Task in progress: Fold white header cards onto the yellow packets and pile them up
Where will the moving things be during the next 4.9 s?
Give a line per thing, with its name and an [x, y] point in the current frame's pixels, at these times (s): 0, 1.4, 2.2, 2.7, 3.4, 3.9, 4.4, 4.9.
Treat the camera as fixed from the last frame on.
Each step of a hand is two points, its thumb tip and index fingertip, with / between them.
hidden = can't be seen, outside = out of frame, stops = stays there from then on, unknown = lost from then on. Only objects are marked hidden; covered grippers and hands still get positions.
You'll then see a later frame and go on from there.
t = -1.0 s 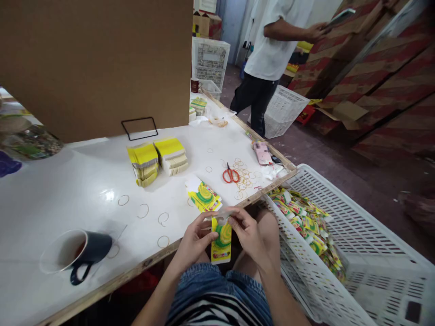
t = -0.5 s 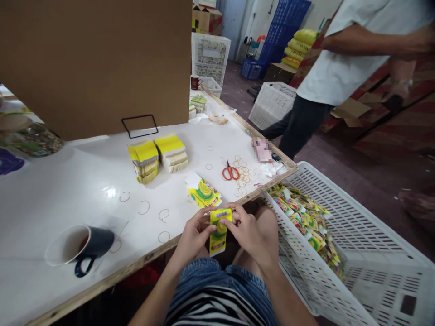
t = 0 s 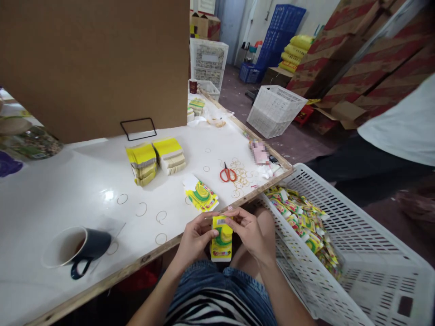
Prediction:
yellow packet with white header flap: [202, 196] [208, 194] [206, 218] [207, 212] [214, 232] [213, 230] hidden hidden
left hand: [221, 231]/[219, 217] [204, 214]/[205, 204] [201, 210]/[204, 203] [207, 215]/[196, 197] [213, 228]/[213, 212] [213, 228]/[213, 209] [214, 230]/[210, 207] [208, 289]/[214, 292]
right hand: [226, 219]/[226, 218] [220, 192]/[221, 193] [210, 214]/[210, 210] [213, 215]/[216, 200] [224, 214]/[217, 213] [217, 221]/[218, 211] [282, 205]/[290, 199] [252, 233]/[249, 230]

